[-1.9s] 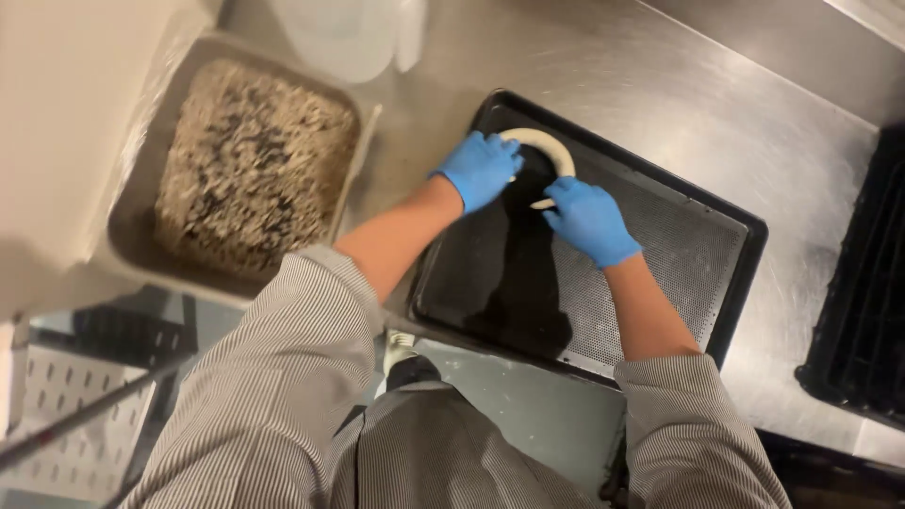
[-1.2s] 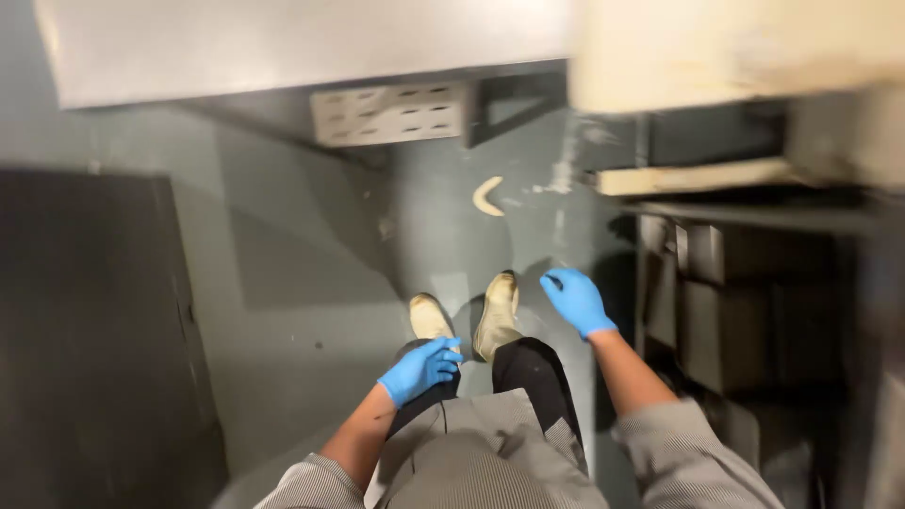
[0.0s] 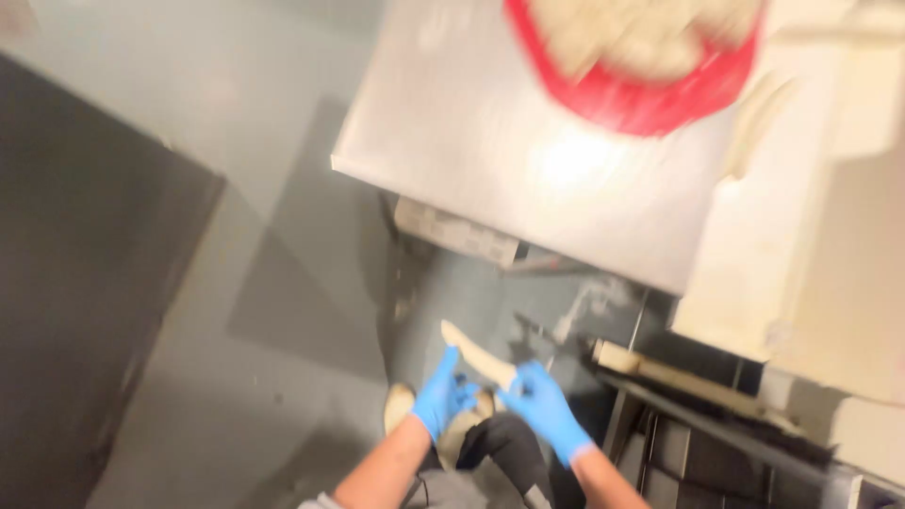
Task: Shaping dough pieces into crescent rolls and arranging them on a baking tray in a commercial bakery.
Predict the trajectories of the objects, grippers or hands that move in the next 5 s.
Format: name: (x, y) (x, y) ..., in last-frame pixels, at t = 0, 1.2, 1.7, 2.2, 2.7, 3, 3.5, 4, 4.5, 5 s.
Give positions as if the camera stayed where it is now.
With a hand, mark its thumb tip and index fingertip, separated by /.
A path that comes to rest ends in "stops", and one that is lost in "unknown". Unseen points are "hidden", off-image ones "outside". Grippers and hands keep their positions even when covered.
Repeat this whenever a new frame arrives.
short dough log: (481, 359) (777, 319) stops
tapered dough roll: (745, 120) (745, 120) (772, 106) (562, 172) (587, 147) (560, 208) (571, 202) (595, 151) (566, 201) (580, 179)
left hand: (454, 350)/(465, 363) (780, 298)/(756, 270) (575, 164)/(566, 150) (575, 140)/(576, 97) (569, 104)/(543, 50) (524, 203)/(500, 142) (522, 169)/(509, 116) (537, 110)/(516, 50) (497, 192)/(501, 131) (552, 180)/(547, 162)
right hand: (504, 387)/(514, 384) (771, 168)/(772, 176) (787, 110)/(779, 110) (579, 143)/(601, 127) (631, 133)/(699, 126) (588, 244)/(638, 210) (620, 221)/(677, 197) (664, 166)/(726, 150) (629, 225)/(675, 186) (716, 355)/(772, 341)

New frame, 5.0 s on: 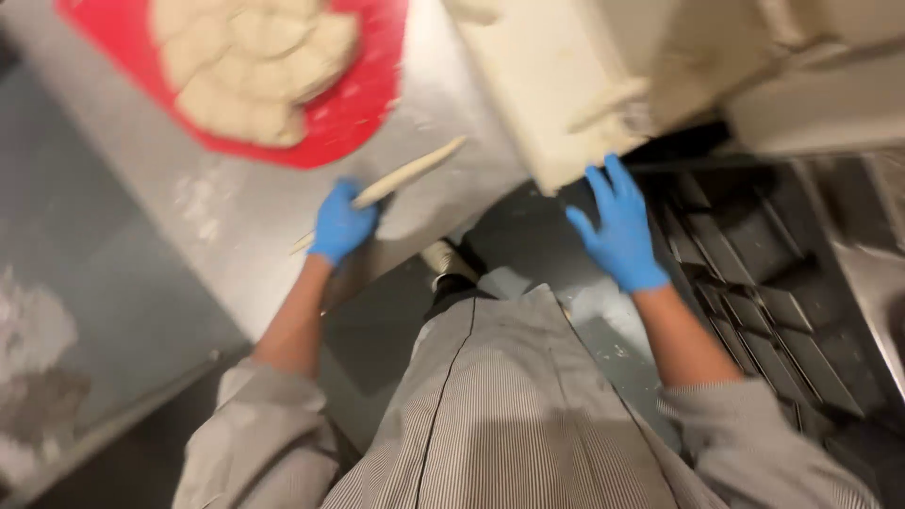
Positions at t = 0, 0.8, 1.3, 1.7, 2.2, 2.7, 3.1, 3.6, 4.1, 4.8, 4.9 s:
tapered dough roll: (387, 184) outside outside outside outside outside outside outside outside hidden hidden
left hand: (374, 206)/(358, 198) outside outside outside outside outside outside outside outside (644, 348)/(625, 318) (624, 308)/(607, 276)
right hand: (572, 213)/(593, 168) outside outside outside outside outside outside outside outside (802, 465)/(783, 433) (808, 460)/(791, 429)

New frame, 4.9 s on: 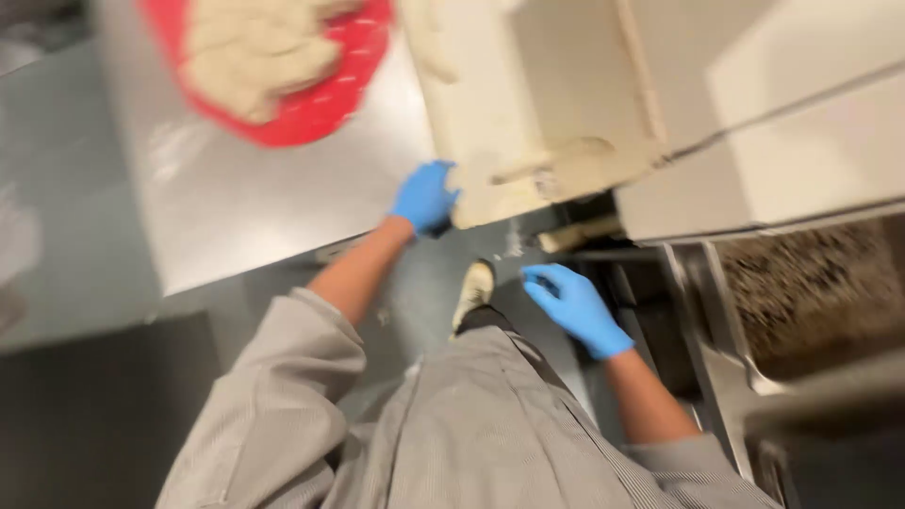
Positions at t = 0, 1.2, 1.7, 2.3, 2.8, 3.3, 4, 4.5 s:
tapered dough roll: (430, 40) (385, 148) (355, 172) (340, 171) (334, 148) (333, 178) (335, 185) (363, 182)
left hand: (457, 190)/(452, 165) (336, 123)/(339, 110) (351, 174)/(344, 150) (320, 172)/(287, 142) (287, 136)/(243, 116) (299, 178)/(257, 150) (310, 198)/(282, 162) (341, 207)/(351, 189)
right hand: (529, 288)/(529, 272) (430, 168)/(431, 155) (337, 158)/(336, 134) (362, 161)/(385, 116) (377, 127)/(413, 89) (383, 173)/(409, 127) (383, 192)/(389, 147) (388, 195)/(396, 185)

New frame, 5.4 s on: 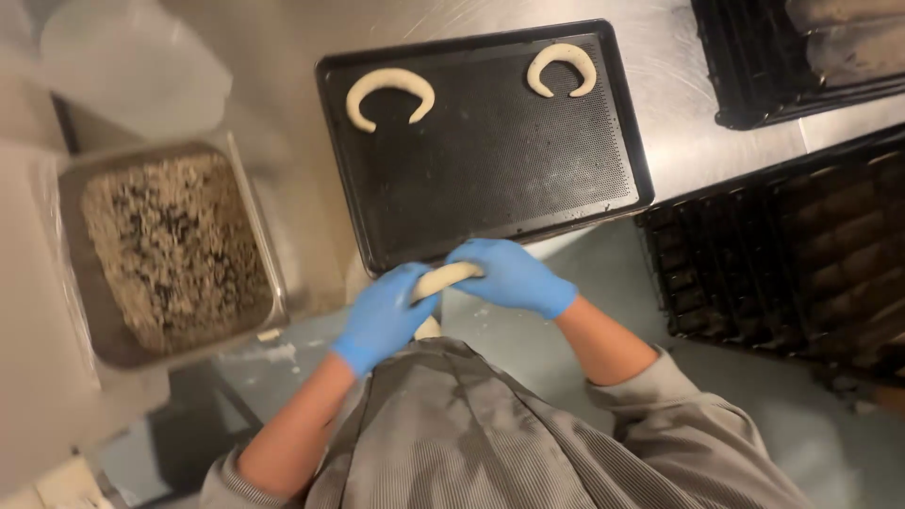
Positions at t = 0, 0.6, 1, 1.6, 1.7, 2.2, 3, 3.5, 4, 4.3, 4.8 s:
tapered dough roll: (445, 274) (545, 132) (539, 123) (542, 127) (545, 124) (529, 159) hidden hidden hidden hidden hidden
left hand: (437, 295)/(432, 273) (516, 163)/(504, 153) (507, 164)/(503, 144) (509, 185)/(507, 184) (518, 185)/(515, 183) (403, 355)/(392, 340) outside outside outside outside outside
right hand: (458, 281)/(450, 260) (538, 161)/(539, 148) (548, 164)/(544, 149) (559, 176)/(561, 168) (562, 178)/(564, 169) (407, 311)/(398, 299) outside outside outside outside unknown

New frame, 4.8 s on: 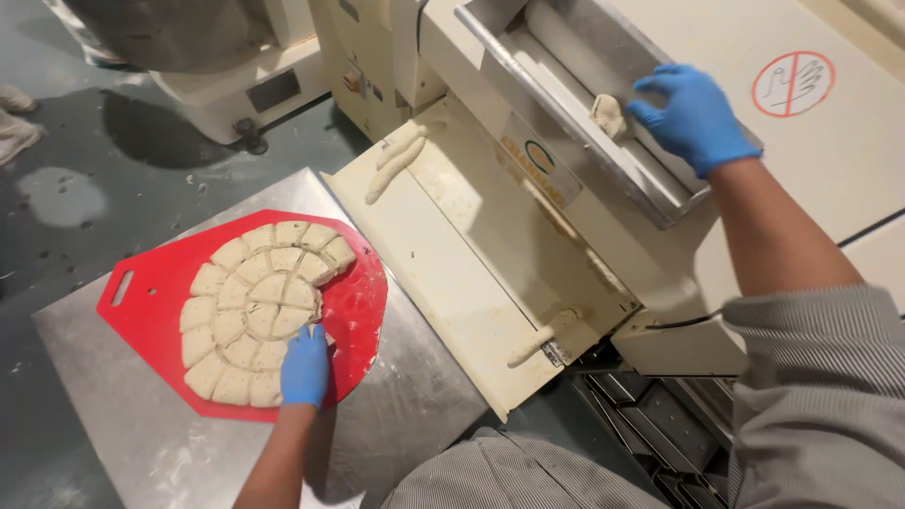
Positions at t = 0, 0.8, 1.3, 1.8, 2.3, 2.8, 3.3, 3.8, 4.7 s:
small dough chunk: (314, 336) (390, 381) (524, 225) (601, 105) hidden hidden hidden hidden hidden
small dough chunk: hidden (256, 397) (260, 377) (264, 389) (409, 398) (533, 319) (615, 152) (637, 114) hidden
left hand: (323, 345)/(312, 328) (362, 388)/(355, 356) (290, 372)/(246, 366) (265, 401)/(251, 394) (407, 408)/(392, 380) (373, 406)/(358, 372) (305, 372)/(268, 350) (290, 387)/(260, 362) (127, 278)/(104, 277)
right hand: (628, 108)/(638, 88) (389, 407)/(372, 349) (539, 233)/(523, 198) (618, 116)/(630, 94) (454, 424)/(433, 369) (546, 316)/(519, 305) (627, 168)/(647, 147) (667, 124)/(678, 101) (505, 380)/(507, 371)

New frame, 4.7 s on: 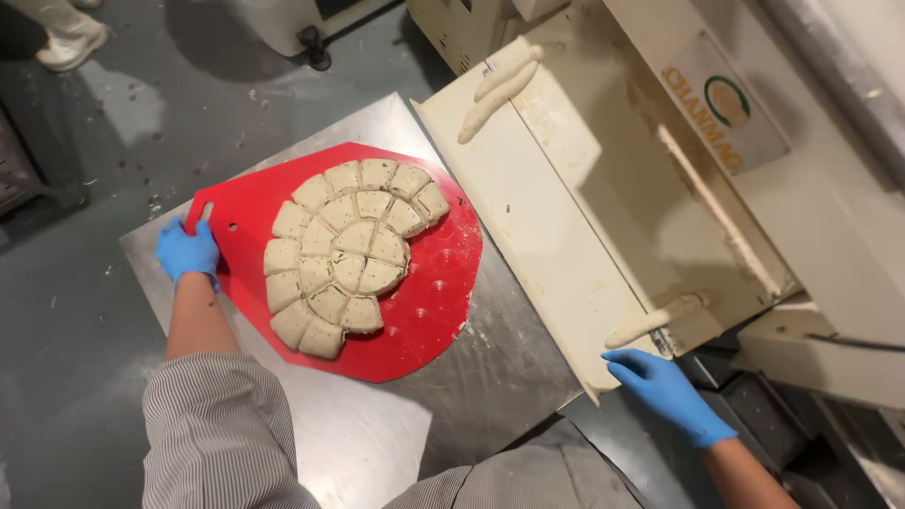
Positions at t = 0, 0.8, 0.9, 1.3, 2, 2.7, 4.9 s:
red plastic divider plate: (339, 262) hidden hidden hidden outside (650, 224) outside
right hand: (613, 371)/(610, 358) (663, 389)/(654, 377) (685, 371)/(675, 363) (683, 323)/(670, 314) (734, 213)/(729, 200) (581, 253)/(573, 243) (443, 422)/(438, 417)

